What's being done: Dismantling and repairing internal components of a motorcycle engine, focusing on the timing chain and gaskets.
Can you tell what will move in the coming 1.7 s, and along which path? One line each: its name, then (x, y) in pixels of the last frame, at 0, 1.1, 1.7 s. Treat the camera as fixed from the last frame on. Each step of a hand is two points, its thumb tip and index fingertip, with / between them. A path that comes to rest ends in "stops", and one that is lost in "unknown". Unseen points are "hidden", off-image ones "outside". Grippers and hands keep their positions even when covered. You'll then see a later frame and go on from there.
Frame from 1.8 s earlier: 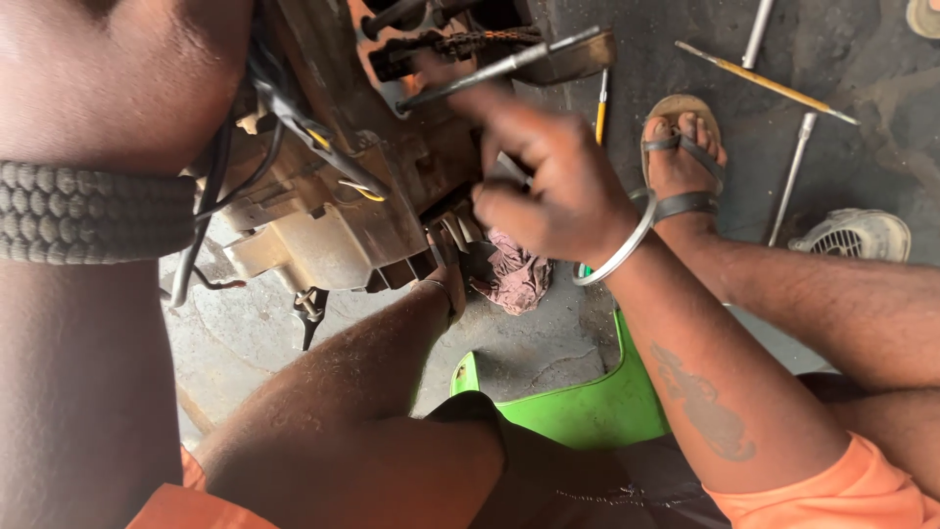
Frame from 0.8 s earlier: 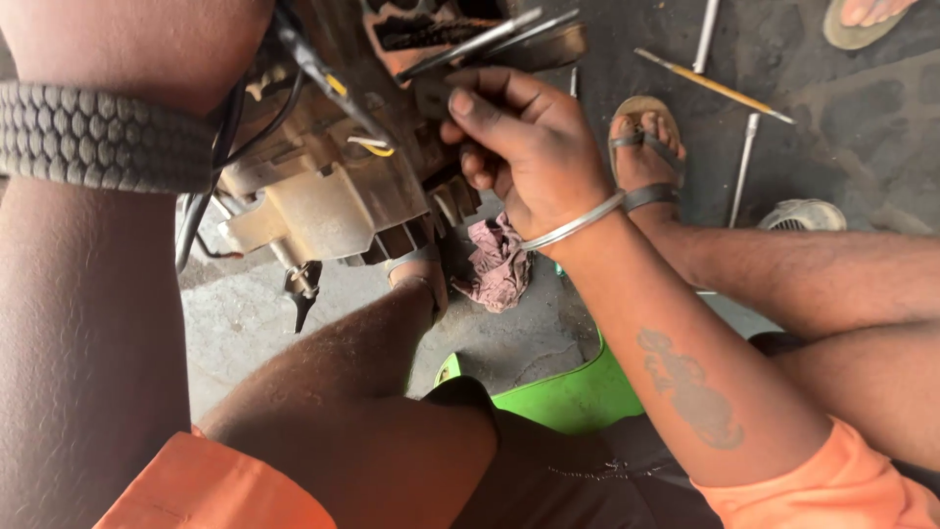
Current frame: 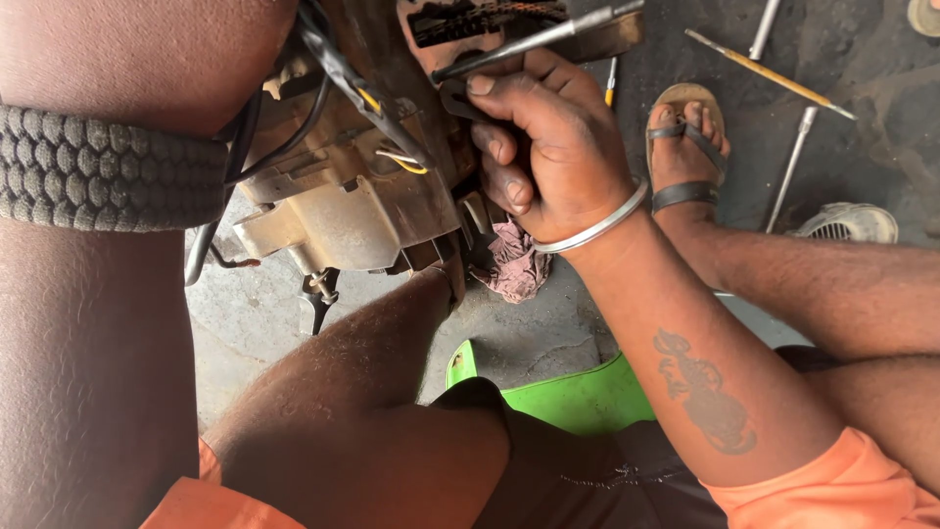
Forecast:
left hand: (170, 85)/(179, 94) (276, 57)/(272, 65) (327, 57)/(319, 65)

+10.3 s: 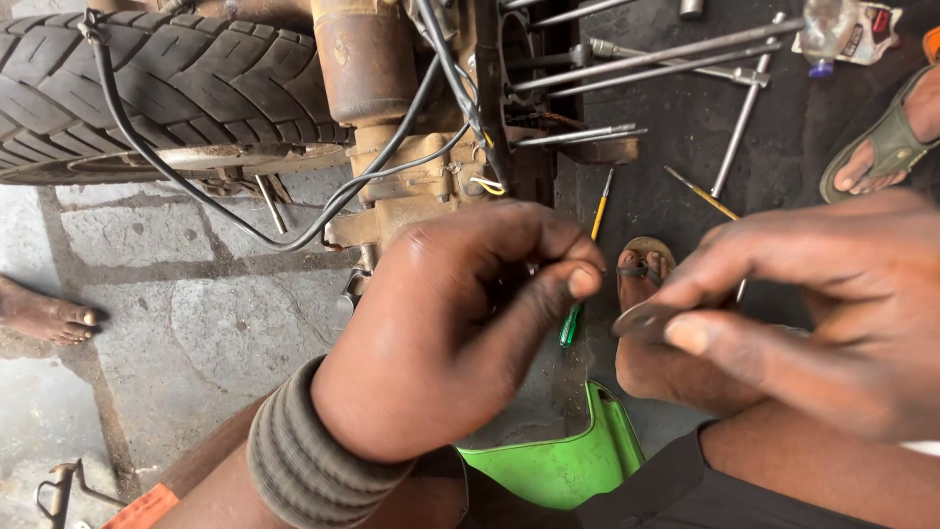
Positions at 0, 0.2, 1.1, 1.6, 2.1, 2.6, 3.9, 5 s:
small flat metal scraper blade: (643, 320) (731, 220) (557, 110) hidden hidden hidden hidden hidden
left hand: (584, 284)/(591, 277) (580, 276)/(607, 280) (498, 132)/(456, 144) (489, 148)/(506, 3) (485, 153)/(512, 28) (492, 151)/(506, 26) (497, 154)/(505, 28) (497, 161)/(505, 31)
right hand: (687, 320)/(675, 310) (765, 236)/(749, 218) (579, 119)/(582, 97) (602, 98)/(591, 92) (617, 79)/(584, 69) (610, 96)/(576, 83) (612, 95)/(585, 83) (617, 86)/(583, 81)

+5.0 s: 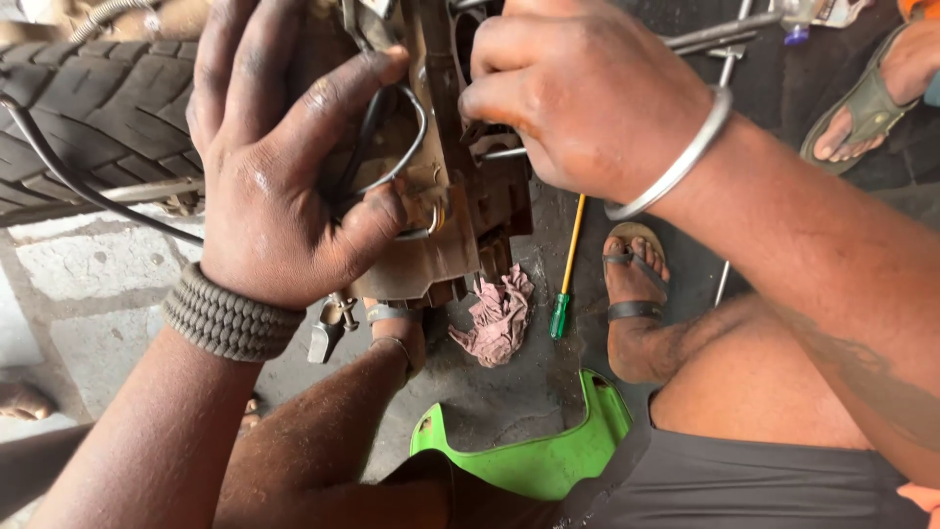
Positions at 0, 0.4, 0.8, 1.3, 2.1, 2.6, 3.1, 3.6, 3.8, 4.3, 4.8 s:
small flat metal scraper blade: hidden hidden hidden hidden (569, 88) hidden hidden hidden hidden hidden (540, 229)
left hand: (403, 194)/(385, 66) (401, 184)/(378, 59) (408, 186)/(381, 59) (407, 188)/(375, 63) (477, 206)/(452, 154) (462, 241)/(445, 113) (465, 225)/(462, 101) (453, 231)/(450, 150) (459, 249)/(442, 154) (447, 192)/(461, 127) (431, 302)/(396, 257)
right hand: (518, 95)/(482, 97) (521, 100)/(487, 96) (525, 93)/(486, 90) (525, 97)/(486, 87) (637, 78)/(601, 71) (615, 246)/(574, 215) (493, 248)/(484, 110) (549, 222)/(476, 164) (596, 232)/(546, 216) (579, 259)/(575, 244) (592, 258)/(578, 249)

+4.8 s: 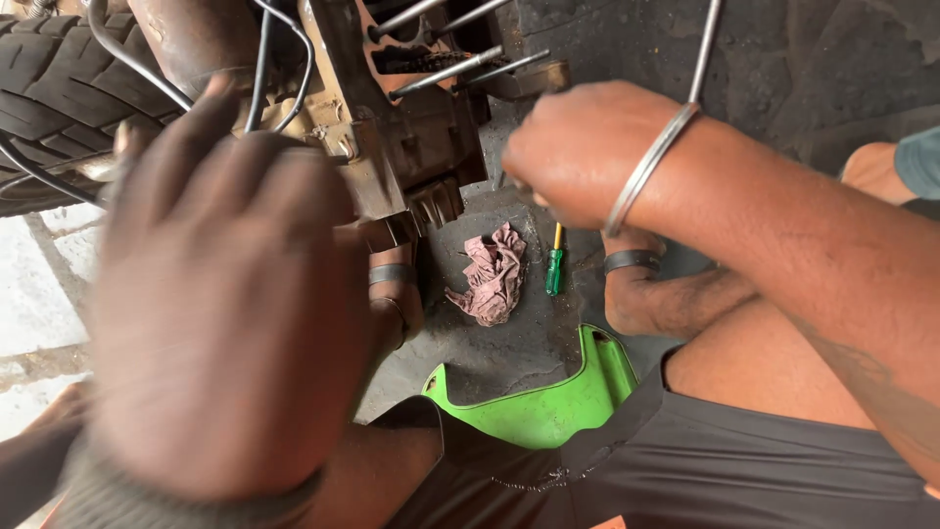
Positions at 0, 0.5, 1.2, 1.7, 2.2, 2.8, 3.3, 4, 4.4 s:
small flat metal scraper blade: (504, 176) (491, 121) (455, 117) (431, 114) (453, 103) (453, 97) (459, 107) (451, 120) (442, 100)
left hand: (364, 239)/(322, 192) (299, 3)/outside outside outside outside (344, 6)/outside (353, 18)/outside (350, 17)/outside (353, 32)/outside
right hand: (558, 203)/(544, 196) (481, 129)/(483, 106) (481, 101)/(468, 91) (474, 113)/(453, 90) (481, 105)/(466, 93) (489, 94)/(469, 77) (486, 121)/(469, 106) (458, 137)/(457, 150) (461, 120)/(465, 105)

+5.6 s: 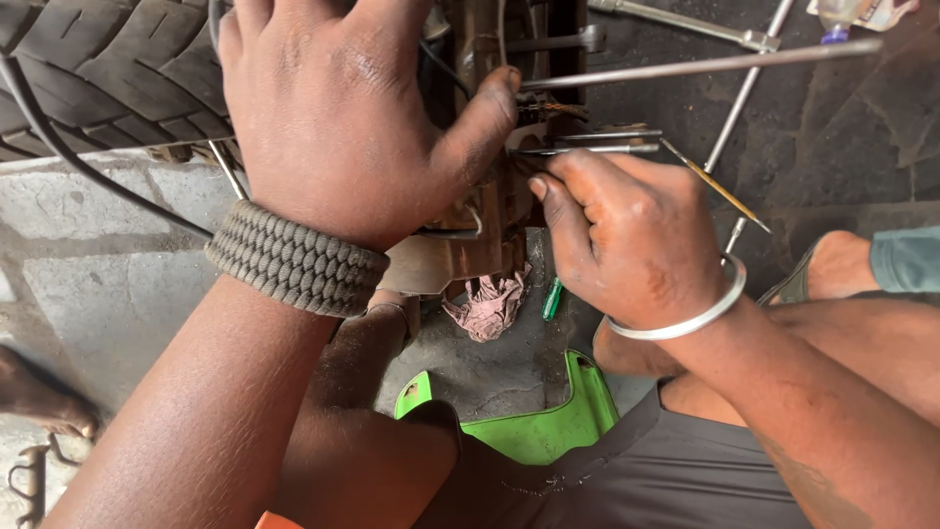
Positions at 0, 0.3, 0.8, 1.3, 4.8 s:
right hand: (542, 183)/(549, 180) (539, 190)/(545, 184) (545, 195)/(549, 180) (545, 189)/(545, 177) (557, 142)/(536, 130)

